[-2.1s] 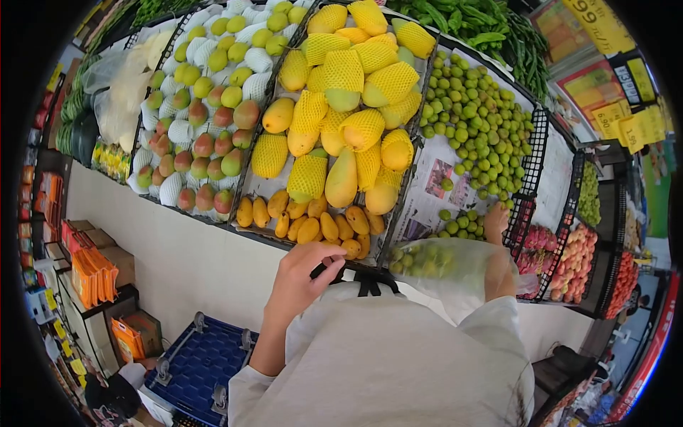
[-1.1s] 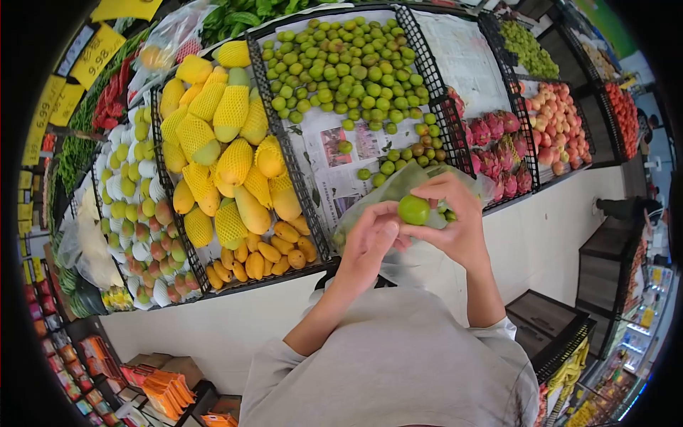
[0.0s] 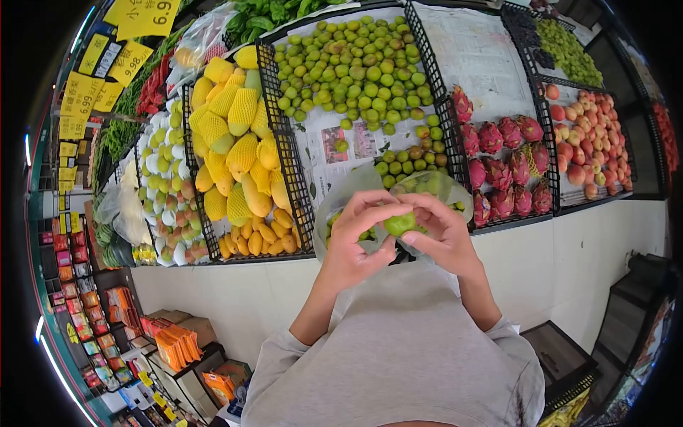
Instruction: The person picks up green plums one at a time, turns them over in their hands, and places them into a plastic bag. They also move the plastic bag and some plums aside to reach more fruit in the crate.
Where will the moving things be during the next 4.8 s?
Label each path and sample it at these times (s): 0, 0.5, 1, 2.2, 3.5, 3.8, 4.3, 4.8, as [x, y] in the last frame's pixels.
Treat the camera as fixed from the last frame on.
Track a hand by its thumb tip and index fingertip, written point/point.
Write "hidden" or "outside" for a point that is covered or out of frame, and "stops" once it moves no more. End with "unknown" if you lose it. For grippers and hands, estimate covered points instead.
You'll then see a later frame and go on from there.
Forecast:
green plum: [399, 222] [312, 242] [231, 266] [254, 267] hidden hidden hidden hidden
green plum: hidden hidden hidden hidden hidden hidden [268, 216] [223, 264]
left hand: [389, 238]/[401, 203] [310, 256]/[298, 231] [216, 257]/[249, 257] [245, 266]/[277, 267] [370, 274]/[367, 241] [340, 285]/[339, 254] [261, 256]/[262, 233] [214, 256]/[230, 258]
right hand: [402, 238]/[400, 199] [312, 259]/[305, 228] [234, 280]/[221, 257] [292, 264]/[288, 248] [431, 125]/[429, 117] [437, 118]/[432, 107] [279, 232]/[259, 206] [229, 274]/[211, 254]

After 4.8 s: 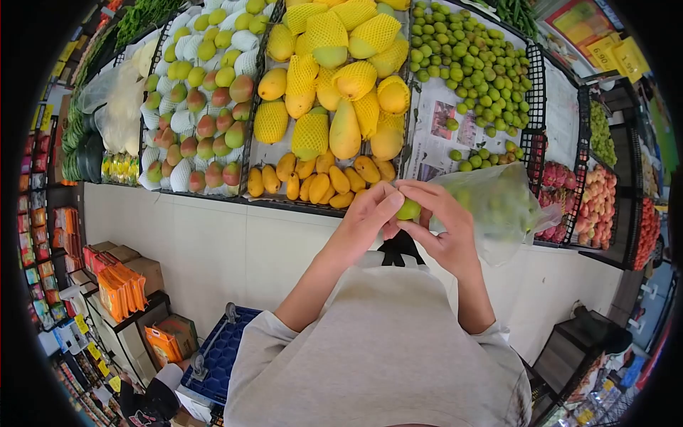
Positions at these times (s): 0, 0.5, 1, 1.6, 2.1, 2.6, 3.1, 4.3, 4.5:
green plum: [407, 207] [381, 212] [409, 211] [522, 214] [556, 224] [545, 178] [466, 143] hidden hidden
left hand: [397, 192]/[407, 202] [363, 194]/[394, 217] [395, 194]/[416, 224] [521, 229]/[529, 200] [549, 234]/[566, 214] [548, 184]/[545, 172] [464, 118]/[470, 137] [491, 217]/[490, 196] [509, 225]/[507, 203]
right hand: [402, 225]/[405, 188] [371, 227]/[376, 194] [395, 228]/[409, 195] [526, 229]/[533, 207] [552, 233]/[553, 214] [554, 212]/[556, 199] [553, 213]/[554, 207] [519, 124]/[525, 117] [520, 120]/[526, 114]

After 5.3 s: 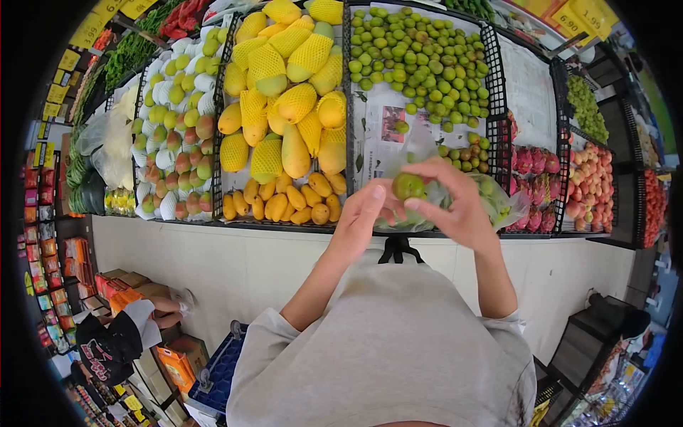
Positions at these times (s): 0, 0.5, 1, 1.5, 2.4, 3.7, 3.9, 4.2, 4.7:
dark green plum: [409, 187] [288, 221] [268, 227] [274, 231] [334, 209] hidden hidden hidden hidden
clear plastic bag of plums: [418, 176] [418, 176] [418, 176] [418, 176] [418, 176] [398, 201] [399, 201] [405, 200] [394, 181]
left hand: [382, 185]/[401, 189] [267, 215]/[307, 219] [258, 227]/[286, 217] [286, 249]/[276, 214] [334, 222]/[325, 192] [378, 194]/[377, 183] [368, 191]/[374, 173] [366, 156]/[356, 143] [380, 141]/[372, 145]
right hand: [411, 203]/[410, 169] [286, 236]/[280, 209] [269, 240]/[258, 212] [282, 224]/[268, 224] [325, 224]/[339, 198] [451, 203]/[461, 182] [455, 202]/[465, 181] [452, 197]/[458, 182] [382, 215]/[392, 206]

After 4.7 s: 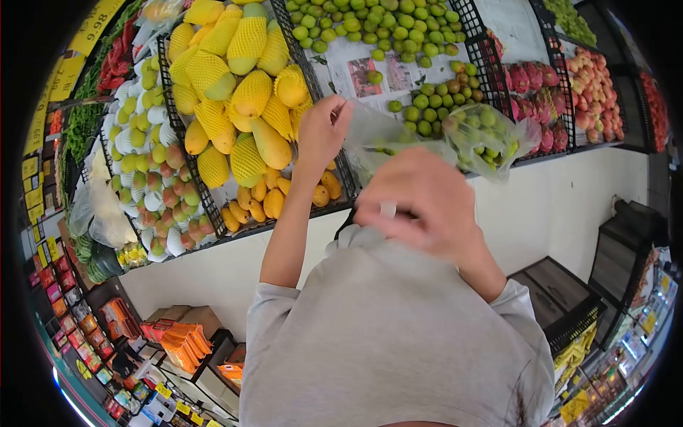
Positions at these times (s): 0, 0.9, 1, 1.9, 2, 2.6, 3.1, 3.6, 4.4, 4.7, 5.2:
reddish green plum: hidden hidden hidden [450, 57] [447, 55] [358, 189] [272, 227] [288, 216] [511, 259] [545, 281] [549, 278]
clear plastic bag of plums: [382, 141] [396, 141] stops
left hand: [349, 105]/[342, 112] [357, 103]/[352, 107] [353, 103]/[348, 107] [371, 192]/[366, 189] [384, 182]/[376, 176] [374, 198]/[340, 177] [291, 234]/[255, 217] [301, 225]/[276, 200] [506, 261]/[510, 239] [536, 287]/[560, 274] [539, 283]/[563, 279]
right hand: [365, 214]/[372, 201] [537, 302]/[548, 283] [524, 188]/[531, 181] [451, 64]/[446, 52] [453, 60]/[440, 49] [370, 209]/[350, 172] [273, 247]/[255, 214] [284, 240]/[279, 207] [507, 277]/[532, 258] [543, 286]/[551, 267] [537, 283]/[553, 265]

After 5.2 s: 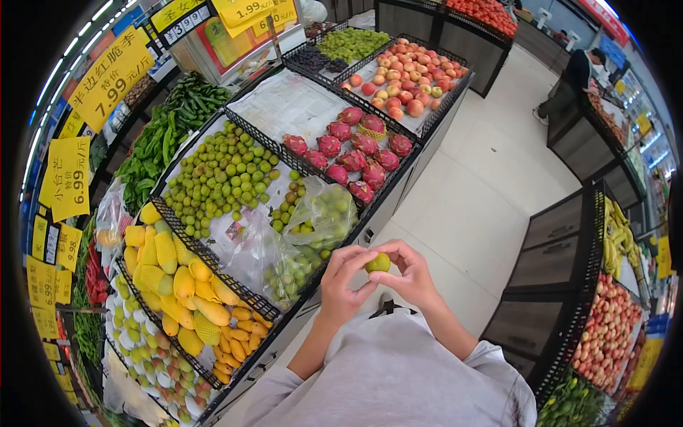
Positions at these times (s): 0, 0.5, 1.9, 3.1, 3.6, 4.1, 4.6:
reddish green plum: [377, 263] [274, 275] [250, 268] hidden hidden hidden hidden
clear plastic bag of plums: [280, 262] [280, 262] [269, 271] [261, 276] [262, 269] stops
left hand: [377, 274]/[374, 252] [270, 282]/[271, 267] [254, 273]/[251, 268] [227, 264]/[224, 275] [227, 258]/[228, 267] [218, 277]/[221, 276] [235, 312]/[235, 314]
right hand: [370, 276]/[374, 250] [272, 287]/[266, 265] [256, 279]/[252, 279] [263, 277]/[258, 273] [268, 277]/[265, 266] [280, 175]/[276, 168] [264, 173]/[261, 161]

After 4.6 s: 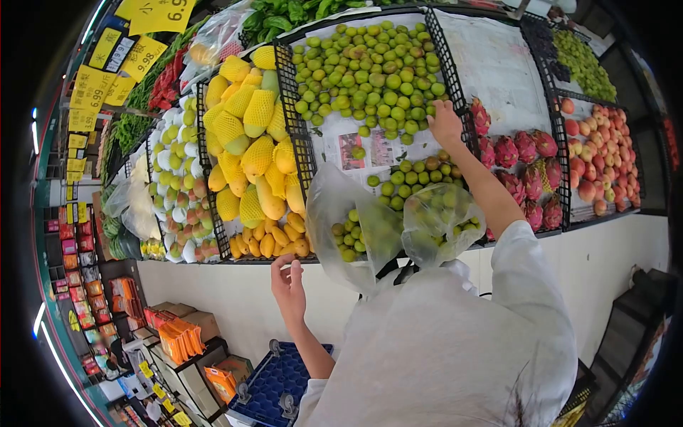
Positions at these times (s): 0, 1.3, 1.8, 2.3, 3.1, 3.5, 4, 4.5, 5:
green plum: hidden [245, 244] [256, 255] [285, 261] [300, 225] [346, 243] hidden hidden hidden
clear plastic bag of plums: [350, 230] [350, 230] [350, 230] [350, 230] [350, 230] [352, 226] [364, 229] [349, 236] [319, 231]
left hand: [295, 262]/[292, 257] [232, 242]/[257, 241] [249, 257]/[268, 247] [286, 273]/[278, 245] [280, 238]/[315, 206] [347, 256]/[352, 234] [354, 228]/[350, 218] [345, 254]/[349, 236] [283, 249]/[282, 244]
right hand: [428, 118]/[434, 103] [247, 262]/[235, 236] [258, 268]/[240, 250] [287, 273]/[287, 246] [368, 264]/[380, 234] [380, 251]/[386, 226] [397, 248]/[402, 226] [371, 255]/[378, 238] [414, 169]/[417, 157]

